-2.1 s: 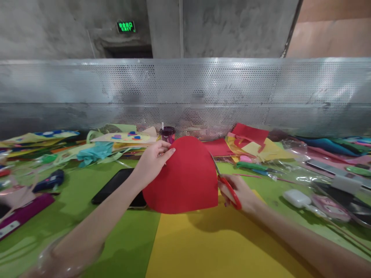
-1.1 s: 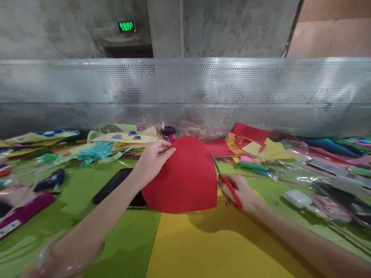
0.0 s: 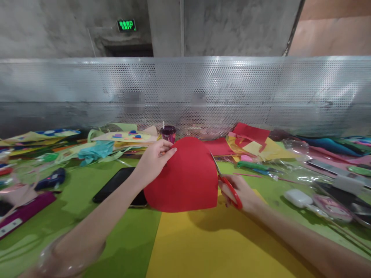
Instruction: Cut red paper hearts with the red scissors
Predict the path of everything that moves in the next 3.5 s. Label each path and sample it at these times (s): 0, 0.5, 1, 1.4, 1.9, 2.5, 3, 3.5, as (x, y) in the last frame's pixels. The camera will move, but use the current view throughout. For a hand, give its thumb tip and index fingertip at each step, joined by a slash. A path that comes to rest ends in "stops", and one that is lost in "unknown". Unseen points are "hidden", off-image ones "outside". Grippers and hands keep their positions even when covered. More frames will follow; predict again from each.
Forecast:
red paper heart: (185, 176) (184, 176) (184, 177) (185, 177) (185, 178) (184, 177) (180, 224) (187, 268)
red-handled scissors: (225, 184) (226, 181) (226, 183) (226, 183) (226, 183) (229, 176) (244, 161) (260, 152)
left hand: (178, 148)/(176, 148) (177, 148)/(175, 148) (178, 149)/(176, 149) (178, 149)/(176, 150) (179, 150)/(176, 150) (179, 151)/(176, 151) (192, 175)/(189, 175) (215, 245)/(214, 249)
right hand: (217, 184)/(220, 191) (218, 181)/(224, 188) (216, 183)/(221, 190) (217, 186)/(218, 190) (217, 186)/(217, 190) (219, 175)/(227, 184) (234, 158)/(238, 167) (253, 146)/(254, 155)

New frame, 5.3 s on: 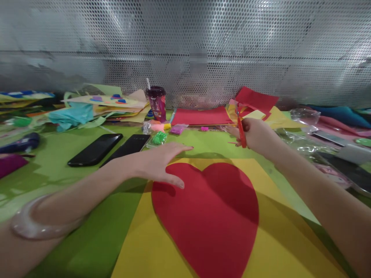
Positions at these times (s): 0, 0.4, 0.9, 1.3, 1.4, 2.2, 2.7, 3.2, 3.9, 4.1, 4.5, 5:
red paper heart: (207, 216) (207, 214) (197, 154) (200, 131) (199, 129) (183, 117) (201, 112) (208, 151) (212, 155) (195, 138) (171, 116) (173, 119)
red-handled scissors: (241, 127) (233, 141) (242, 120) (249, 120) (248, 121) (241, 135) (248, 126) (256, 126) (253, 122) (251, 123) (237, 142) (232, 145)
left hand: (180, 184)/(192, 148) (177, 184)/(188, 154) (175, 127)/(177, 123) (181, 135)/(182, 138) (179, 134)/(180, 137) (172, 127)/(171, 126) (183, 135)/(184, 130) (168, 151)/(195, 147) (185, 135)/(186, 134) (171, 122)/(173, 122) (147, 103)/(150, 103) (148, 105)/(150, 101)
right hand: (225, 131)/(238, 133) (222, 151)/(234, 157) (227, 135)/(233, 132) (230, 127)/(236, 128) (231, 127)/(237, 128) (225, 135)/(234, 138) (237, 118)/(234, 129) (242, 118)/(232, 130) (231, 127)/(238, 134) (236, 119)/(235, 135) (226, 143)/(235, 153) (220, 149)/(234, 156)

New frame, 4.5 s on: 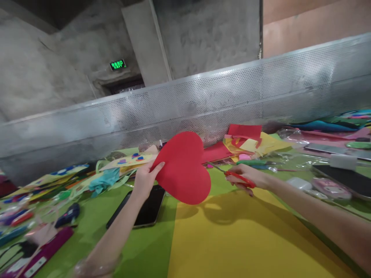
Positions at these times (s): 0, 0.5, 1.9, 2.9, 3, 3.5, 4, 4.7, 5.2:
red paper heart: (183, 168) (184, 170) (187, 178) (189, 170) (189, 172) (189, 170) stops
red-handled scissors: (234, 175) (230, 178) (229, 168) (234, 186) (235, 187) (233, 191) stops
left hand: (165, 162)/(165, 160) (165, 163)/(165, 158) (171, 169)/(173, 166) (168, 163)/(166, 158) stops
right hand: (226, 178)/(236, 185) (222, 184)/(236, 187) (221, 172)/(231, 177) (226, 194)/(239, 198) (226, 195)/(240, 199) (224, 200)/(239, 202) stops

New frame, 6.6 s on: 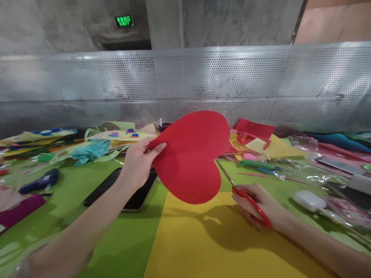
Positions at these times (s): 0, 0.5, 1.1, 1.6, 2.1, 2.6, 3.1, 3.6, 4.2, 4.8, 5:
red paper heart: (191, 156) (209, 176) (211, 186) (205, 179) (205, 176) (204, 175) (195, 160) (214, 211) (216, 194) (193, 160) (194, 160)
red-handled scissors: (241, 193) (250, 172) (251, 170) (251, 167) (255, 167) (259, 169) (258, 169) (250, 171) (268, 161) (246, 184) (245, 187)
left hand: (167, 143)/(166, 138) (185, 175)/(182, 168) (187, 172)/(194, 171) (190, 170)/(190, 165) (189, 168)/(190, 164) (190, 167)/(190, 162) (182, 160)/(181, 155) (199, 249)/(224, 211) (191, 171)/(190, 172) (165, 150)/(165, 146) (166, 150)/(166, 146)
right hand: (228, 200)/(243, 207) (240, 169)/(240, 181) (237, 175)/(244, 178) (239, 171)/(243, 175) (244, 168)/(250, 176) (245, 168)/(253, 175) (246, 165)/(249, 176) (237, 174)/(239, 174) (251, 162)/(253, 164) (233, 190)/(246, 199) (234, 194)/(247, 203)

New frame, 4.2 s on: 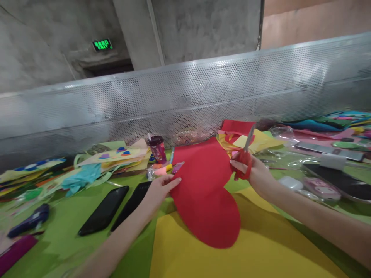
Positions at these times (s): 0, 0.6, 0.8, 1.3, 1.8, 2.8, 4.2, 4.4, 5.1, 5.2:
red paper heart: (206, 195) (182, 167) (183, 167) (184, 170) (185, 172) (185, 172) (182, 173) hidden hidden hidden
red-handled scissors: (245, 156) (230, 180) (229, 183) (228, 186) (228, 187) stops
left hand: (181, 178)/(182, 179) (153, 163)/(154, 159) (153, 163)/(154, 159) (155, 164)/(155, 160) (155, 164)/(156, 161) (155, 164)/(156, 159) (153, 162)/(153, 157) unknown
right hand: (230, 160)/(234, 161) (219, 188)/(232, 194) (220, 192)/(234, 198) (220, 195)/(232, 200) (219, 196)/(233, 200) (217, 194)/(231, 200) (217, 194)/(234, 202) stops

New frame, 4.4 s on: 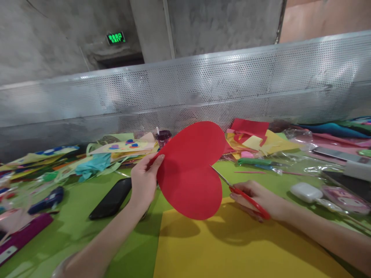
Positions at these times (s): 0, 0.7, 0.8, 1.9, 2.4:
red paper heart: hidden hidden hidden (214, 176) (216, 185)
red-handled scissors: (238, 192) (238, 191) (238, 191) (250, 162) (251, 166)
right hand: (226, 195)/(245, 205) (227, 195)/(244, 205) (227, 195)/(244, 204) (241, 163)/(242, 171) (237, 168)/(241, 167)

